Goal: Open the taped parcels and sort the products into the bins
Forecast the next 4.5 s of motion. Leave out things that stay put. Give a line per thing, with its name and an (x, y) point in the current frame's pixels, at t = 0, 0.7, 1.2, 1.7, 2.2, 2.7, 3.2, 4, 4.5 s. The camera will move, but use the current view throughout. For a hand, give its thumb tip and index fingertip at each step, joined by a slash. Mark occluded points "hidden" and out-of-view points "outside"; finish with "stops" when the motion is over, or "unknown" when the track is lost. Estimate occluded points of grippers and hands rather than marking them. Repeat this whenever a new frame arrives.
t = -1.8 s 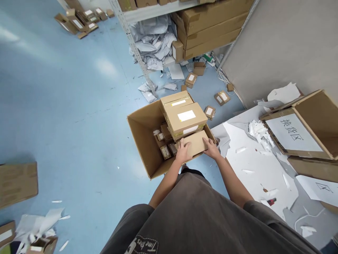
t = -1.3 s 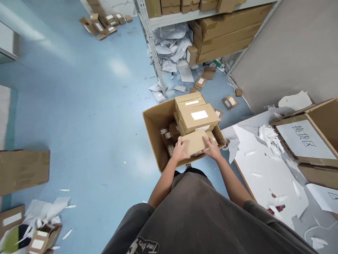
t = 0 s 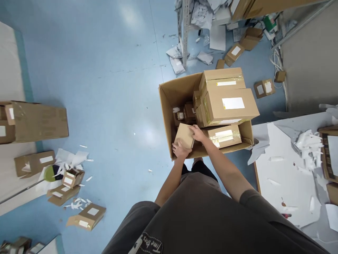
large cardboard parcel with wide white label: (231, 106) (231, 106) (231, 106) (231, 106) (231, 106) (231, 106) (229, 105) (194, 117) (191, 138)
left hand: (192, 150)/(178, 139) (191, 142)/(177, 136) (189, 139)/(178, 135) (186, 133)/(178, 129) (189, 129)/(182, 119) (214, 126)/(210, 111) (215, 120)/(213, 111) (185, 135)/(177, 125) (178, 141)/(172, 131)
right hand: (192, 136)/(188, 126) (191, 129)/(190, 118) (187, 134)/(185, 124) (187, 131)/(185, 122) (190, 131)/(187, 121) (233, 130)/(239, 119) (240, 119)/(246, 107) (210, 126)/(212, 113) (204, 140)/(208, 129)

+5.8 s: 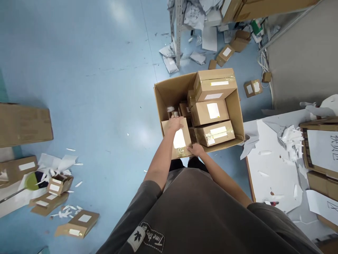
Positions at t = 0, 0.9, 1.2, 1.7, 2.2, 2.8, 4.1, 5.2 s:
large cardboard parcel with wide white label: (178, 137) (178, 132) (177, 130) (176, 130) (179, 129) stops
long taped parcel with narrow white label: (215, 85) (215, 85) (215, 85) (215, 85) (215, 85) (215, 85) (208, 81) (186, 140)
left hand: (185, 127)/(184, 118) (182, 128)/(180, 119) (181, 127)/(179, 119) (180, 130)/(177, 120) (182, 123)/(177, 115) (210, 96)/(209, 81) (196, 98)/(194, 81) (183, 155)/(176, 144)
right hand: (187, 148)/(191, 149) (183, 146)/(183, 134) (184, 141)/(183, 131) (186, 135)/(184, 126) (194, 130)/(194, 120) (236, 102)/(243, 89) (222, 101)/(226, 90) (200, 154)/(201, 144)

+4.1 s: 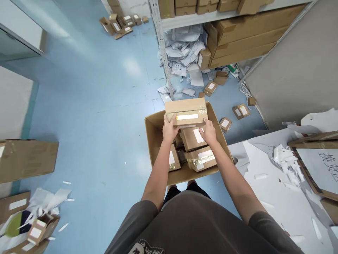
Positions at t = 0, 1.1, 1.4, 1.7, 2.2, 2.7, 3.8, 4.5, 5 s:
long taped parcel with narrow white label: (186, 113) (174, 167) (175, 170) (176, 168) (176, 164) (173, 162) stops
left hand: (177, 127)/(174, 114) (171, 182)/(164, 171) (171, 181)/(165, 171) (173, 179)/(167, 170) (175, 176)/(168, 168) (174, 163)/(168, 152) (196, 126)/(193, 118) (194, 125)/(191, 118) (196, 125)/(193, 115)
right hand: (200, 128)/(202, 119) (189, 181)/(190, 169) (187, 184)/(189, 169) (186, 179)/(189, 169) (184, 173)/(187, 166) (194, 163)/(196, 153) (205, 123)/(205, 115) (203, 123)/(202, 116) (204, 122)/(205, 114)

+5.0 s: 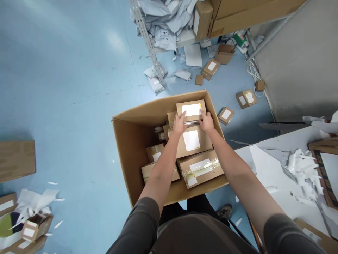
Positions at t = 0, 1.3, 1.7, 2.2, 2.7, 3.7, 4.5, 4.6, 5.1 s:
small cardboard parcel with white label: (191, 111) (189, 106) (173, 125) (146, 161) (133, 173) (269, 197) outside outside (283, 238)
left hand: (188, 125)/(185, 111) (181, 127)/(178, 107) (162, 147)/(158, 126) (133, 185)/(125, 165) (121, 198)/(114, 180) (236, 207)/(253, 193) outside outside (270, 232)/(282, 230)
right hand: (200, 120)/(201, 109) (197, 121)/(201, 107) (186, 145)/(189, 125) (163, 180)/(164, 162) (153, 192)/(148, 174) (258, 220)/(284, 213) outside outside (275, 253)/(282, 246)

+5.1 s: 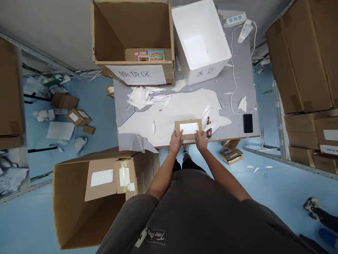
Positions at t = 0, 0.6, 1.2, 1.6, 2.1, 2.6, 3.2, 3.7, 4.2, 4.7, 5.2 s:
small cardboard parcel with white label: (189, 130) (167, 120) (175, 124) (175, 124) (176, 126) (173, 123) (172, 126) (172, 125) (171, 130) (172, 122) (172, 122)
left hand: (180, 140)/(181, 130) (161, 133)/(160, 122) (172, 141)/(169, 130) (168, 136)/(167, 123) (172, 141)/(170, 129) (169, 134)/(168, 125) (171, 135)/(168, 123) (169, 135)/(166, 124) (167, 130)/(163, 119) (170, 131)/(168, 122) (169, 136)/(166, 126)
right hand: (197, 139)/(196, 131) (178, 131)/(176, 120) (184, 133)/(186, 123) (177, 140)/(177, 131) (184, 139)/(182, 129) (180, 131)/(180, 123) (178, 134)/(176, 122) (180, 134)/(179, 122) (178, 128)/(178, 117) (178, 126)/(177, 118) (178, 136)/(178, 126)

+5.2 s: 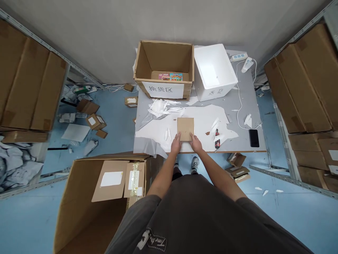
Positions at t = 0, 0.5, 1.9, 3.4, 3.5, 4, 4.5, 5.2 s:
left hand: (181, 141)/(180, 132) (182, 130)/(178, 124) (184, 135)/(181, 124) (180, 141)/(176, 131) (181, 141)/(178, 131) (184, 140)/(180, 130) (184, 144)/(177, 135) (185, 142)/(181, 132)
right hand: (190, 142)/(190, 133) (191, 128)/(191, 122) (192, 129)/(191, 122) (186, 140)/(184, 132) (187, 140)/(185, 131) (187, 139)/(184, 132) (189, 144)/(185, 136) (191, 141)/(189, 136)

